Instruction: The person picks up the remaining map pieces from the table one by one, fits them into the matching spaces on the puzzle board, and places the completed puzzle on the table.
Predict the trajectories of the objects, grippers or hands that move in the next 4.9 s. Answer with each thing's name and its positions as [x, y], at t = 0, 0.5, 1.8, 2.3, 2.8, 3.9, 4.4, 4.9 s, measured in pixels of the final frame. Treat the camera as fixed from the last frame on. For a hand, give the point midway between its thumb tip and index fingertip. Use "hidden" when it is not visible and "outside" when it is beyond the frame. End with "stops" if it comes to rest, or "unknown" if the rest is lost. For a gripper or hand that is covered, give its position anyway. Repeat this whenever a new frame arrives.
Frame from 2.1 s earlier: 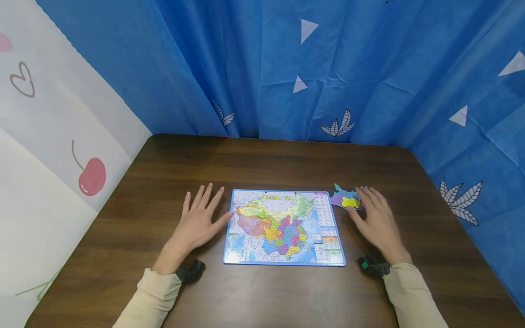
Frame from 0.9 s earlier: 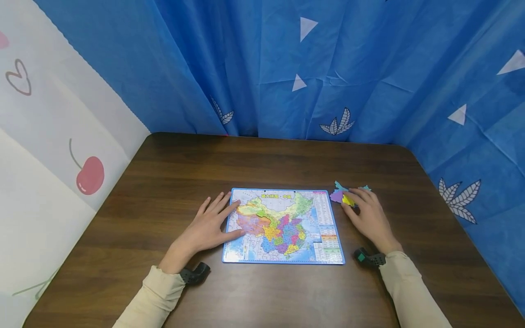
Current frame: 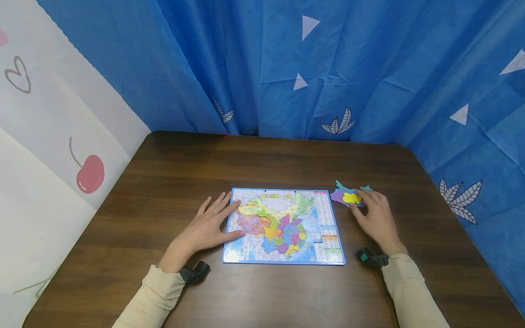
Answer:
yellow map puzzle piece: [352, 198] [352, 198] [347, 196] [345, 195] [341, 194] [332, 194] [327, 193] [318, 195]
right hand: [355, 201] [355, 202] [352, 199] [349, 199] [345, 198] [336, 197] [330, 198] [320, 199]

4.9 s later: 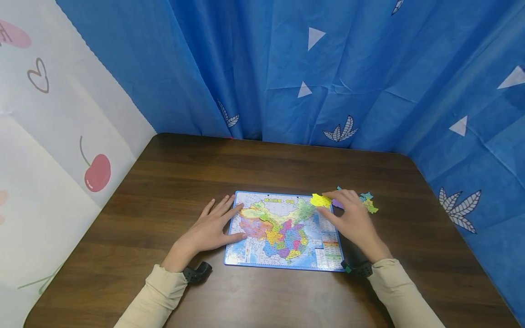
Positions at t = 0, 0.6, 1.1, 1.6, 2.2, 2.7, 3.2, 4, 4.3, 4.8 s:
yellow map puzzle piece: [321, 201] [309, 202] [300, 204] [291, 207] [276, 214] [269, 217] [265, 221] [265, 223] stops
right hand: [323, 205] [310, 205] [300, 208] [290, 212] [275, 218] [268, 222] [264, 225] stops

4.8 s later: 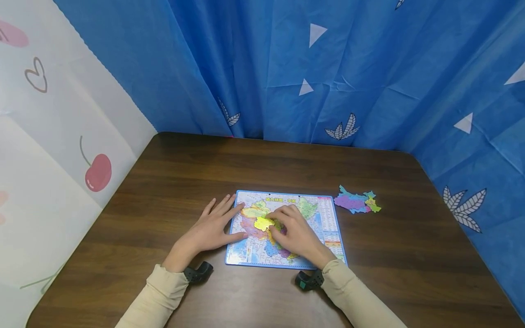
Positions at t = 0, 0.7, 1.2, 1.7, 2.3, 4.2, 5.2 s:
right hand: [267, 226] [267, 227] [267, 228] [269, 228] [264, 230] [284, 218] [308, 209]

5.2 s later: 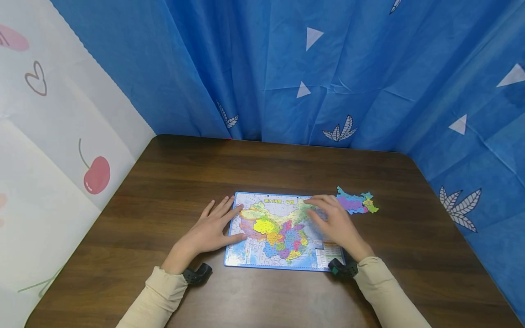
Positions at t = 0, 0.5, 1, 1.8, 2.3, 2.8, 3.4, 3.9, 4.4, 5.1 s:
purple map puzzle piece: [349, 204] [349, 204] [349, 204] [349, 204] [346, 204] [345, 203] [346, 204] [347, 203] [343, 201] [333, 200]
right hand: [306, 210] [317, 207] [327, 205] [341, 202] [346, 203] [348, 206] [348, 206] [349, 205] [344, 203] [333, 201]

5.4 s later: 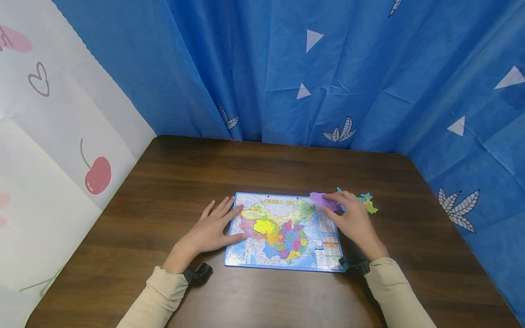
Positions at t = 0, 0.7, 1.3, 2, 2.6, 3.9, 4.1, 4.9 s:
purple map puzzle piece: [325, 200] [309, 205] [297, 209] [282, 213] [271, 216] [254, 227] stops
right hand: [324, 205] [307, 210] [295, 213] [279, 217] [267, 221] [250, 231] [249, 232] [252, 236]

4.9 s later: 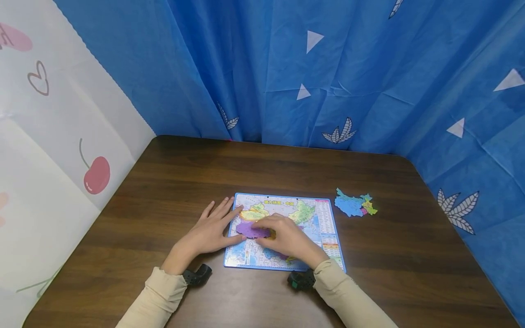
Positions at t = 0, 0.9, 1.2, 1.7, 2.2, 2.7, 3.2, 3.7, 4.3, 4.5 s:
right hand: [252, 237] [250, 242] [250, 241] [250, 236] [250, 236] [250, 235] [256, 231] [265, 226] [280, 216] [286, 214]

